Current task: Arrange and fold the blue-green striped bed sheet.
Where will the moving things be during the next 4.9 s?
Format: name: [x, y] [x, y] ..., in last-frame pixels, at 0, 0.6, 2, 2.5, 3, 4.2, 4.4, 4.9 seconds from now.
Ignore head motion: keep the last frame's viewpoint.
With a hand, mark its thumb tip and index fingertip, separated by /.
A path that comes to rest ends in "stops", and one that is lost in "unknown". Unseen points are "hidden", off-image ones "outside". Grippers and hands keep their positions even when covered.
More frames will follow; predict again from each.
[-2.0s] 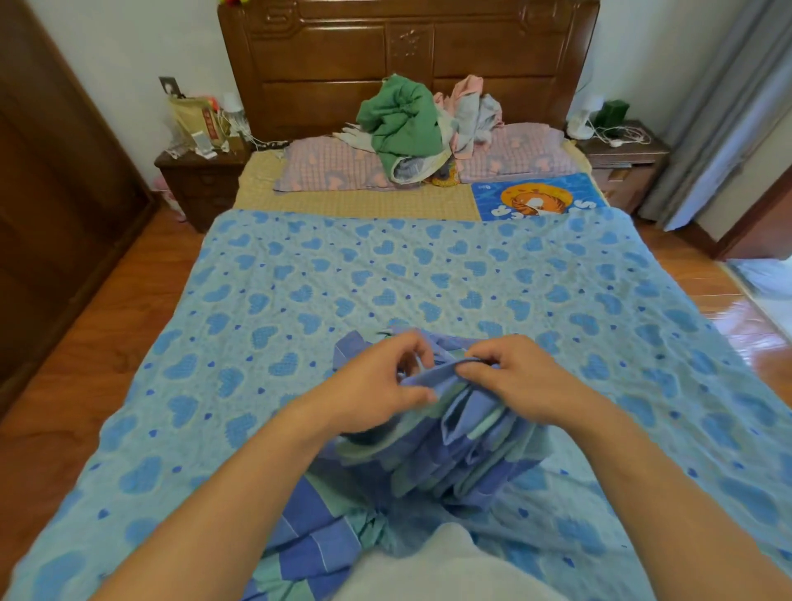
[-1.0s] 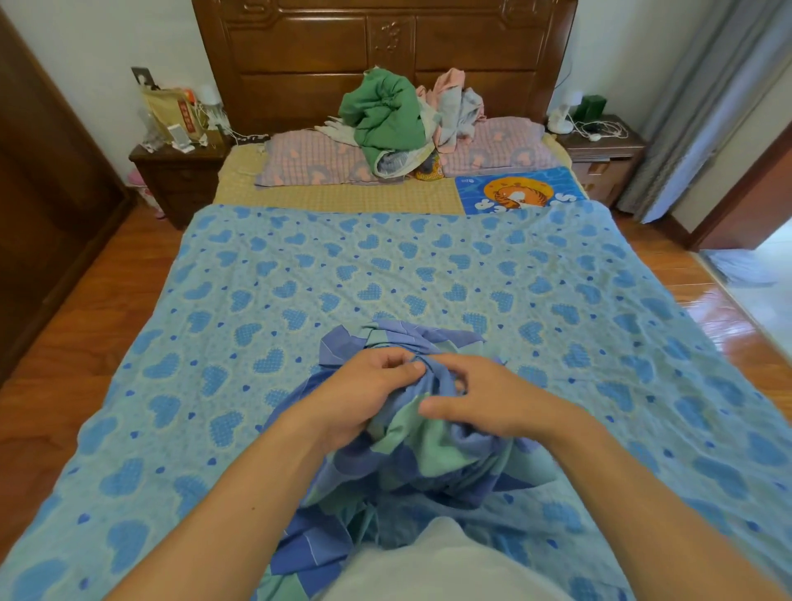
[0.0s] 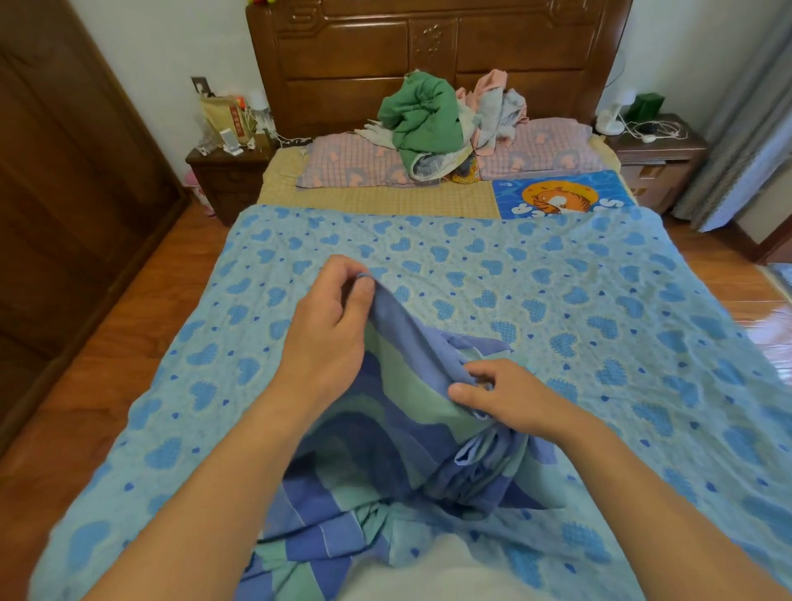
blue-green striped bed sheet: [402, 434] [433, 462] hidden hidden [455, 437] [661, 490] [622, 436] [475, 391]
left hand: [365, 277]/[372, 290] outside unknown
right hand: [448, 385]/[469, 403] [606, 554]/[606, 560] unknown

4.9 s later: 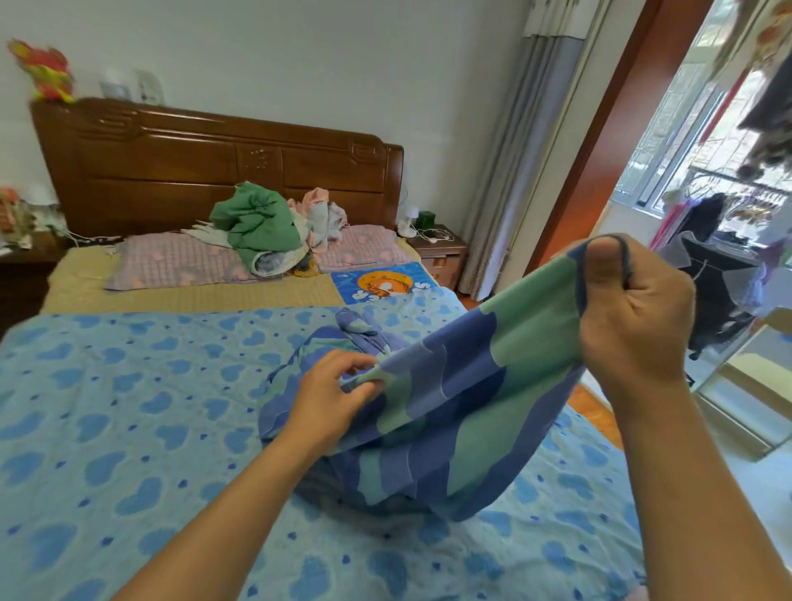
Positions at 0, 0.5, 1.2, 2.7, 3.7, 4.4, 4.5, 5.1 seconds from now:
blue-green striped bed sheet: [427, 409] [436, 390] [442, 401] [424, 409] [435, 406] [425, 400] [426, 402] [426, 410]
left hand: [378, 384]/[380, 371] [389, 405]/[393, 383] [359, 375]/[358, 395] [385, 423]/[357, 376] [423, 377]/[430, 367] [379, 425]/[370, 394] [393, 422]/[388, 398] [359, 415]/[364, 428]
right hand: [599, 228]/[568, 267] [586, 198]/[558, 238] [650, 230]/[600, 250] [575, 204]/[535, 237] [534, 226]/[500, 239] [592, 194]/[550, 225] [595, 189]/[551, 220] [623, 224]/[582, 241]

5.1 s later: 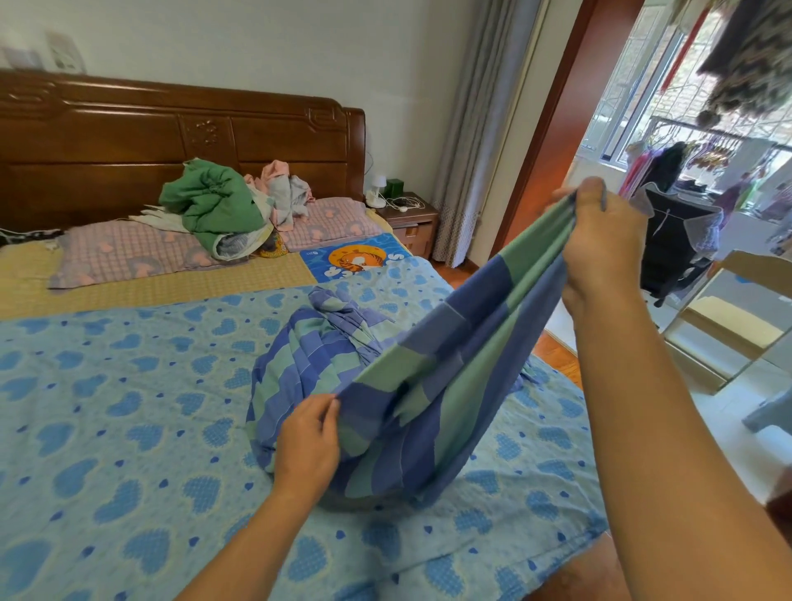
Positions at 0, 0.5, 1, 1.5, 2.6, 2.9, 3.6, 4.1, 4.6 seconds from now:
blue-green striped bed sheet: [402, 390] [378, 389] [410, 399] [410, 392] [402, 417] [364, 382] [388, 391] [371, 372] [365, 425]
left hand: [334, 400]/[341, 413] [386, 422]/[396, 429] [378, 368]/[378, 341] [378, 375]/[382, 361] [295, 407]/[293, 423] [383, 430]/[378, 443] [243, 274]/[257, 273] [381, 424]/[375, 434] [248, 458]/[265, 424]
right hand: [595, 176]/[553, 198] [390, 426]/[376, 424] [462, 308]/[450, 318] [470, 295]/[453, 295] [523, 290]/[508, 293] [360, 464]/[361, 448] [532, 305]/[538, 320] [356, 461]/[349, 398] [402, 387]/[439, 404]

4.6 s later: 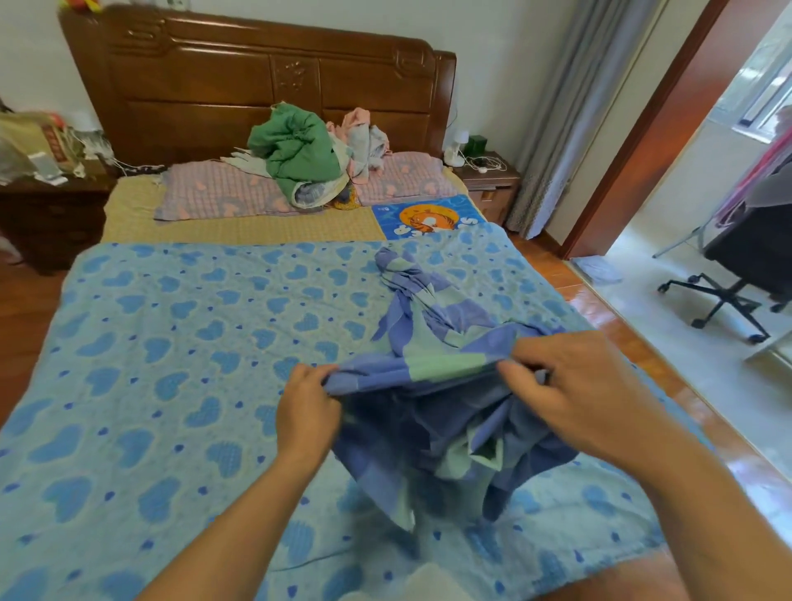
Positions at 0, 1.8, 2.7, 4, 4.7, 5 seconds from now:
blue-green striped bed sheet: [443, 390] [452, 66] [570, 435] [621, 407] [644, 394] [611, 386]
left hand: [320, 399]/[338, 370] [166, 99]/[183, 88] [295, 478]/[307, 477] [601, 433]/[599, 440] [608, 372]/[610, 356] [552, 372]/[565, 363]
right hand: [499, 359]/[540, 385] [613, 208]/[599, 199] [695, 535]/[677, 514] [711, 385]/[713, 392] [766, 322]/[744, 320] outside/[776, 312]

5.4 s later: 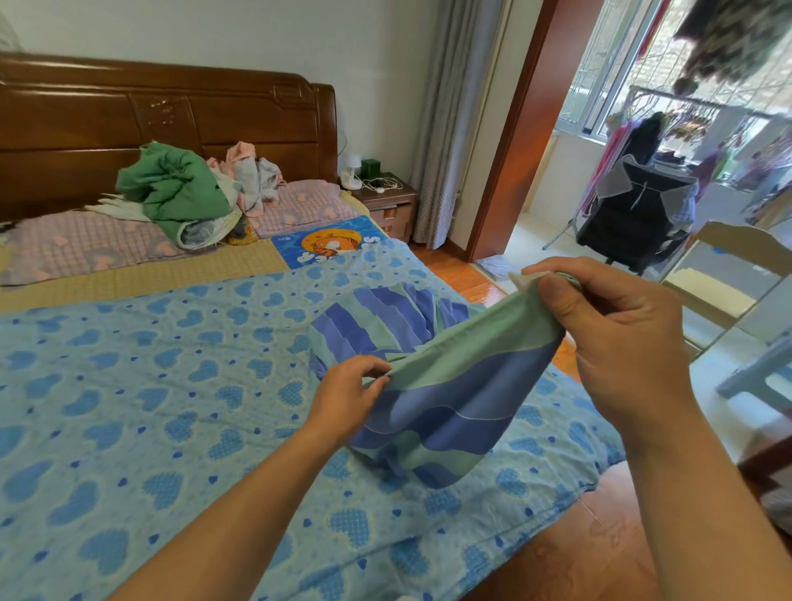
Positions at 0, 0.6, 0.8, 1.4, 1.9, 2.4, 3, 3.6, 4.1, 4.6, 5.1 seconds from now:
blue-green striped bed sheet: [433, 378] [439, 372] [438, 372] [433, 371] [413, 367] [417, 380] [446, 379] [452, 372] [464, 373] [464, 362] [403, 271]
left hand: [386, 377]/[393, 371] [393, 375]/[398, 372] [358, 356]/[364, 360] [338, 352]/[341, 352] [418, 432]/[410, 437] [408, 439]/[404, 439] [408, 369]/[413, 353] [410, 371]/[418, 356] [420, 364]/[412, 364] [373, 331]/[379, 337] [227, 104]/[228, 120]
right hand: [546, 268]/[531, 262] [572, 259]/[555, 252] [573, 251]/[558, 245] [605, 260]/[591, 254] [403, 461]/[407, 444] [458, 417]/[442, 401] [535, 354]/[518, 334] [551, 339]/[532, 317] [581, 319]/[565, 293] [588, 300]/[570, 280] [517, 157]/[517, 173]

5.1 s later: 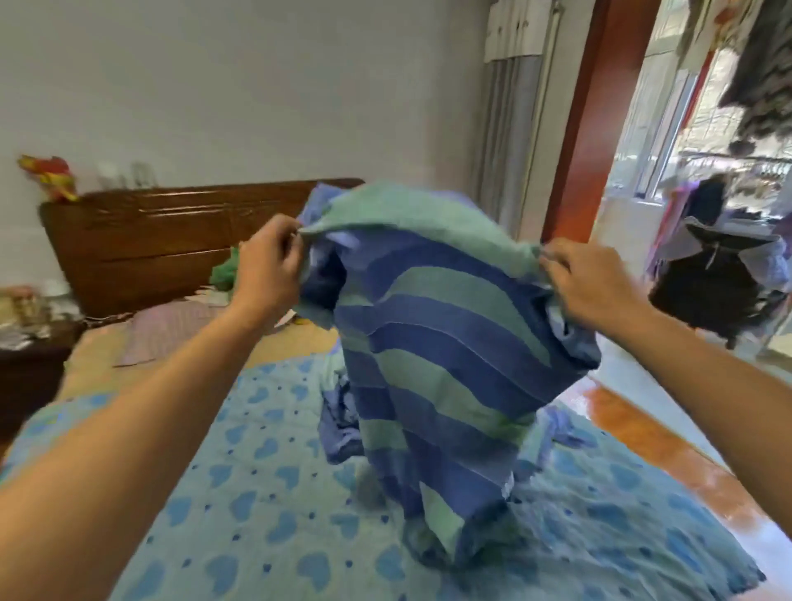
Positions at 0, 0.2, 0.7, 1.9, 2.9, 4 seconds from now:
blue-green striped bed sheet: [445, 366] [462, 429] [538, 546] [518, 530] [511, 539] [547, 523]
left hand: [299, 238]/[299, 249] [317, 296]/[309, 315] [383, 567]/[384, 576] outside outside outside
right hand: [547, 257]/[550, 269] [583, 287]/[579, 294] [613, 502]/[629, 508] [697, 583]/[666, 544] [695, 551]/[703, 555] outside

